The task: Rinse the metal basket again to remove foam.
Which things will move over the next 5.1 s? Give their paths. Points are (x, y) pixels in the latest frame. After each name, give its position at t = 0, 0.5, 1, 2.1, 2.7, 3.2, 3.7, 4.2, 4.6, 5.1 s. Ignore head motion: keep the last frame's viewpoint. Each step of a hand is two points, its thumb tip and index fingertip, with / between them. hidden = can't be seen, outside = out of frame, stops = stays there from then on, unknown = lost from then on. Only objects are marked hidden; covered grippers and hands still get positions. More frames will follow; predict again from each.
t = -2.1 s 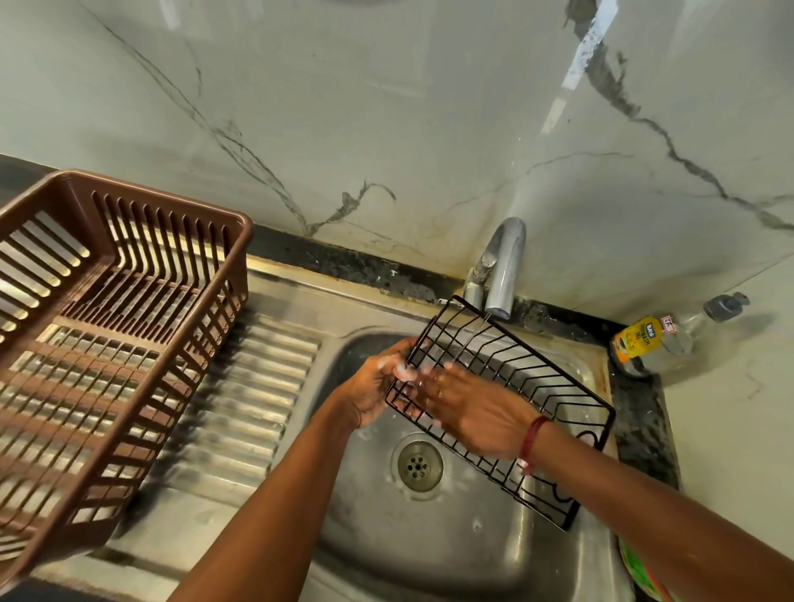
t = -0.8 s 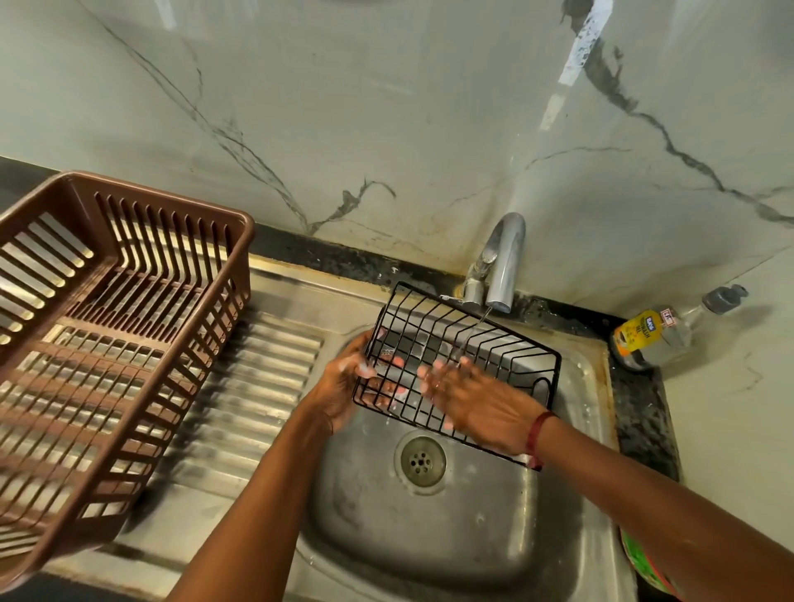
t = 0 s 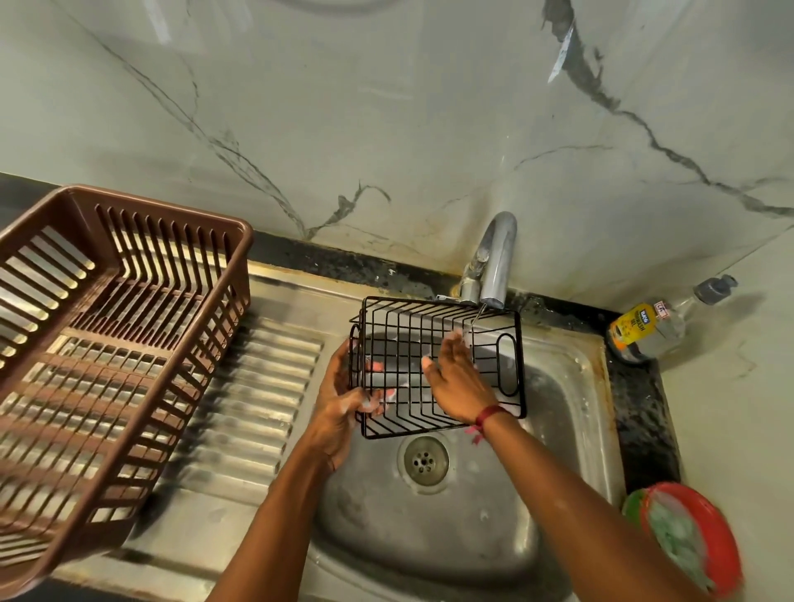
black wire basket: (437, 365) (440, 379) (441, 380) (438, 368) (438, 349) (461, 374) (453, 414) (448, 390) (452, 383) (433, 383)
left hand: (383, 407)/(360, 345) (390, 429)/(364, 355) (387, 426)/(362, 355) (385, 411)/(367, 348) (366, 388)/(369, 336) (401, 392)/(392, 353) (415, 365)/(416, 393) (423, 357)/(362, 339) (433, 347)/(399, 347) (399, 361)/(367, 353)
right hand: (425, 357)/(445, 337) (425, 351)/(463, 341) (430, 345)/(445, 359) (444, 337)/(441, 341) (469, 355)/(460, 372) (442, 364)/(441, 359) (448, 368)/(453, 403) (460, 322)/(466, 348) (424, 290)/(411, 299) (465, 347)/(457, 353)

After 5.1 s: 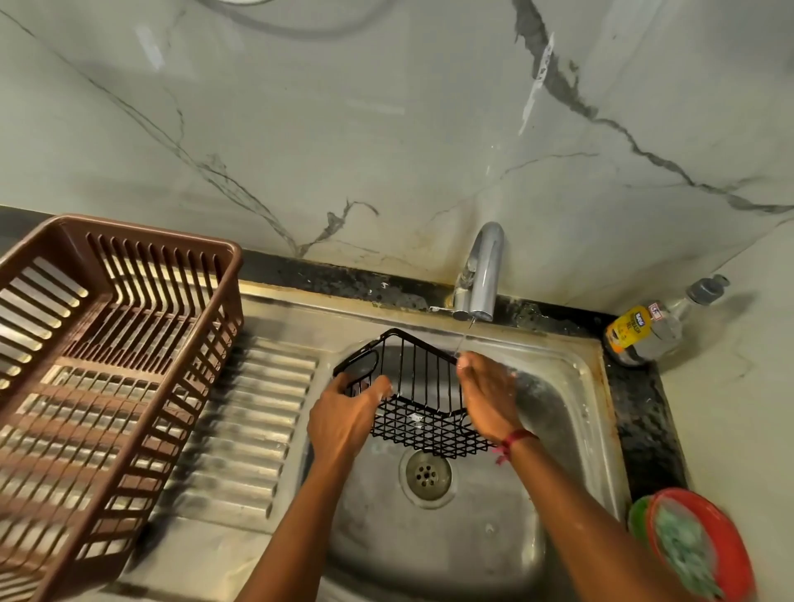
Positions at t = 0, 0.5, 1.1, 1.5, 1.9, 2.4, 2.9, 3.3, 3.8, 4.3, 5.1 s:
black wire basket: (428, 397) (423, 392) (452, 403) (443, 413) (441, 406) (437, 408) (443, 409) (428, 402) (426, 390) (428, 396) (447, 409)
left hand: (392, 377)/(360, 369) (380, 374)/(358, 375) (354, 393)/(374, 407) (464, 409)/(414, 395) (421, 396)/(390, 397) (424, 400)/(386, 399) (409, 405)/(401, 418) (414, 386)/(367, 369) (392, 371)/(354, 355) (390, 367)/(358, 359) (348, 410)/(347, 399)
right hand: (458, 359)/(452, 365) (456, 348)/(450, 359) (501, 341)/(523, 363) (435, 347)/(466, 377) (443, 341)/(441, 333) (445, 342)/(447, 325) (472, 324)/(466, 335) (431, 343)/(442, 360) (478, 335)/(446, 336) (409, 324)/(393, 318) (494, 342)/(519, 360)

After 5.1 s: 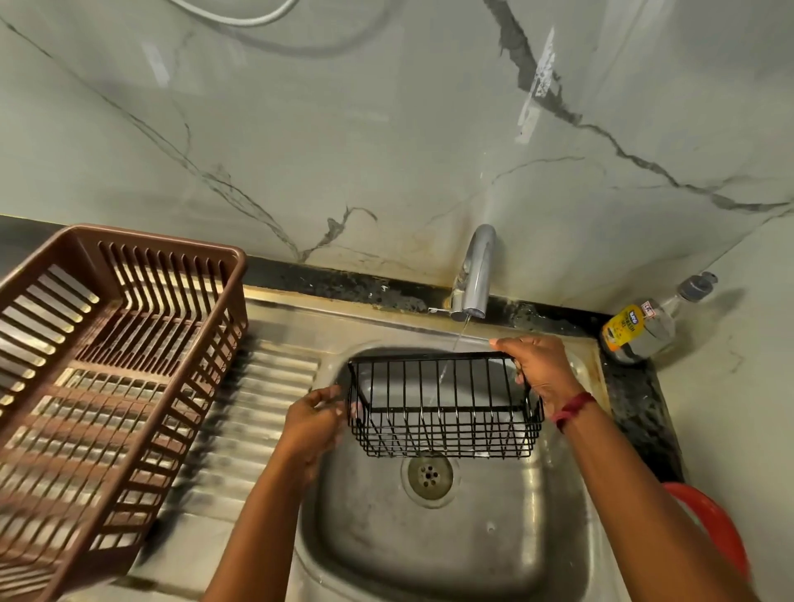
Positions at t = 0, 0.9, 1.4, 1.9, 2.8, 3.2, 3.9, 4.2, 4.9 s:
black wire basket: (445, 406) (436, 403) (434, 410) (433, 410) (423, 405) (417, 393) (400, 376) (399, 375) (399, 388)
left hand: (350, 409)/(349, 398) (444, 401)/(382, 384) (442, 380)/(397, 377) (421, 391)/(383, 383) (423, 421)/(437, 436) (422, 418)/(430, 425) (398, 416)/(416, 409) (402, 417)/(408, 422) (407, 416)/(423, 418)
right hand: (490, 340)/(514, 357) (427, 330)/(439, 359) (452, 350)/(449, 351) (426, 336)/(421, 320) (425, 344)/(447, 308) (430, 336)/(448, 305) (412, 372)/(437, 333) (435, 352)/(460, 333) (487, 316)/(450, 307)

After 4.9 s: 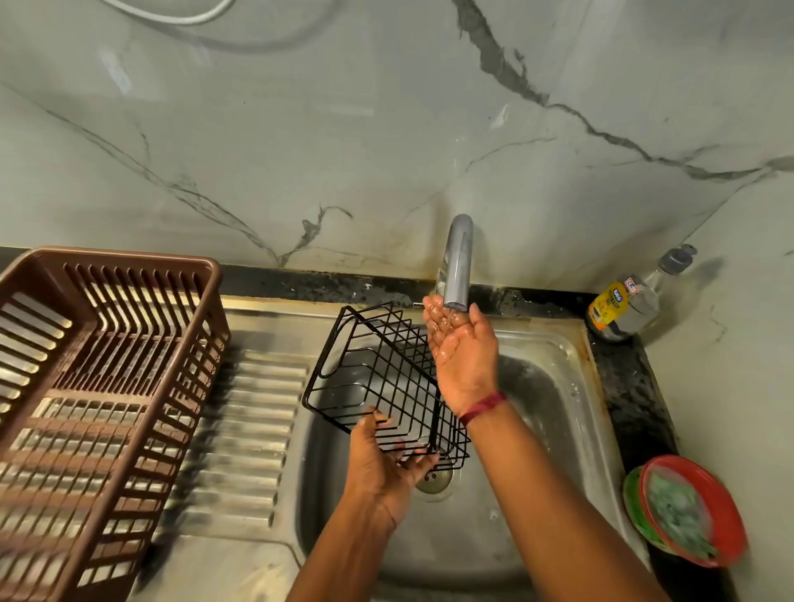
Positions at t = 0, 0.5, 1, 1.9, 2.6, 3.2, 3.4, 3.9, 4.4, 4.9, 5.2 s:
black wire basket: (388, 387) (383, 391) (405, 406) (445, 422) (449, 414) (457, 413) (458, 415) (453, 418) (454, 412) (462, 396) (433, 401)
left hand: (399, 415)/(415, 415) (388, 411)/(406, 418) (402, 406)/(378, 416) (419, 404)/(399, 405) (451, 342)/(453, 342) (467, 317)/(464, 323) (462, 325)/(464, 326) (467, 340)/(459, 353) (419, 318)/(421, 351) (382, 383)/(391, 403) (360, 399)/(381, 411)
right hand: (471, 307)/(433, 300) (432, 303)/(422, 327) (414, 334)/(414, 329) (474, 371)/(486, 391) (482, 384)/(489, 395) (493, 392)/(498, 403) (498, 393)/(501, 393) (491, 397)/(493, 402) (508, 389)/(507, 389) (546, 394)/(540, 391) (520, 378)/(534, 351)

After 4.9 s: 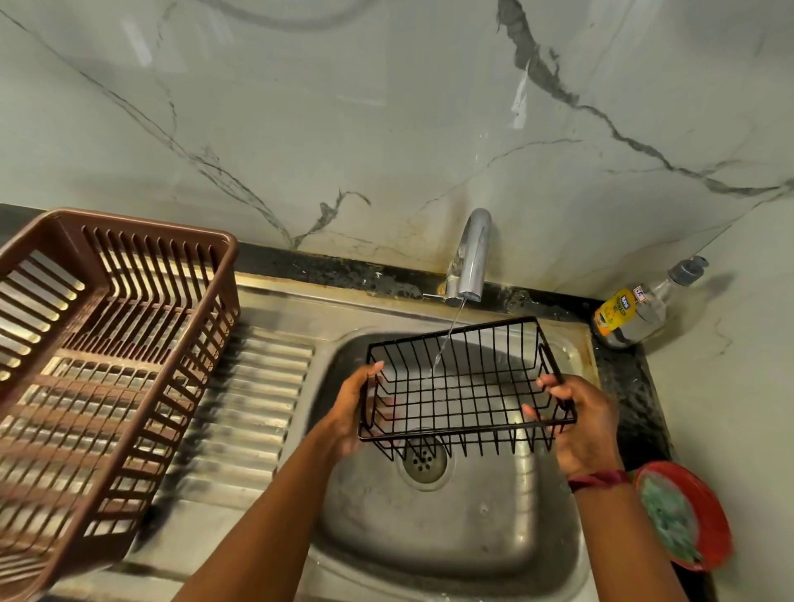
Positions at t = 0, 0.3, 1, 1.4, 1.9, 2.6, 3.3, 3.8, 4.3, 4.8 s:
black wire basket: (465, 387) (437, 389) (425, 394) (426, 387) (415, 385) (458, 400) (478, 418) (426, 416) (443, 423) (462, 434)
left hand: (387, 370)/(393, 390) (366, 382)/(386, 396) (370, 387)/(351, 346) (372, 375)/(352, 346) (353, 365)/(351, 369) (409, 375)/(390, 363) (416, 372)/(425, 373) (386, 415)/(381, 382) (407, 406)/(401, 405) (415, 406)/(431, 440)
right hand: (549, 391)/(544, 387) (524, 375)/(540, 349) (454, 357)/(452, 366) (440, 345)/(448, 359) (434, 314)/(427, 342) (427, 331)/(421, 341) (414, 342)/(401, 321) (438, 325)/(442, 320) (435, 329)/(435, 339) (435, 334)/(432, 342)

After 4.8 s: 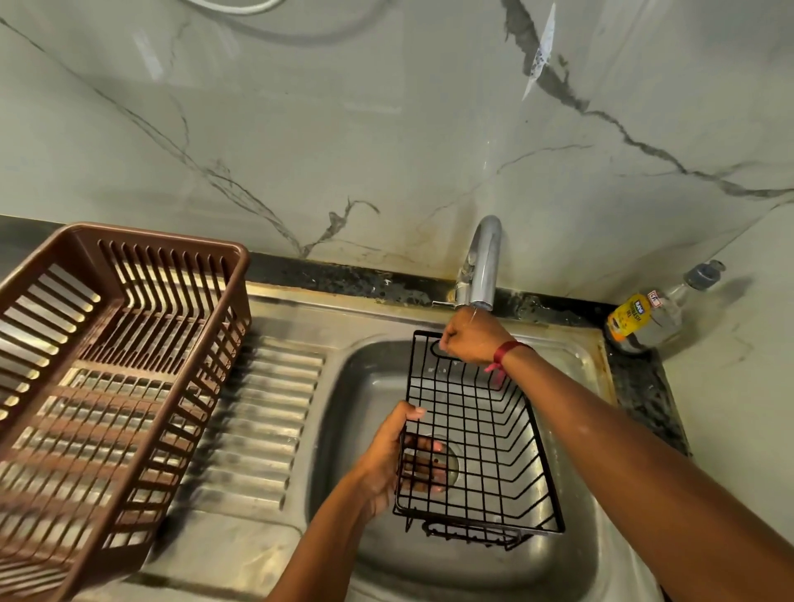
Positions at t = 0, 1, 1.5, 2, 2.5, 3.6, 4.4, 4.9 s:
black wire basket: (475, 443) (456, 447) (430, 404) (412, 395) (449, 401) (478, 372) (497, 383) (456, 372)
left hand: (427, 415)/(443, 449) (409, 376)/(413, 389) (367, 404)/(366, 387) (349, 372)/(354, 373) (392, 381)/(387, 381) (396, 354)/(418, 339) (418, 351)/(439, 339) (387, 360)/(399, 337)
right hand: (445, 342)/(443, 350) (432, 351)/(424, 348) (454, 348)/(457, 350) (439, 355)/(436, 360) (437, 344)/(432, 347) (423, 407)/(406, 360) (451, 394)/(433, 357) (452, 398)/(425, 365)

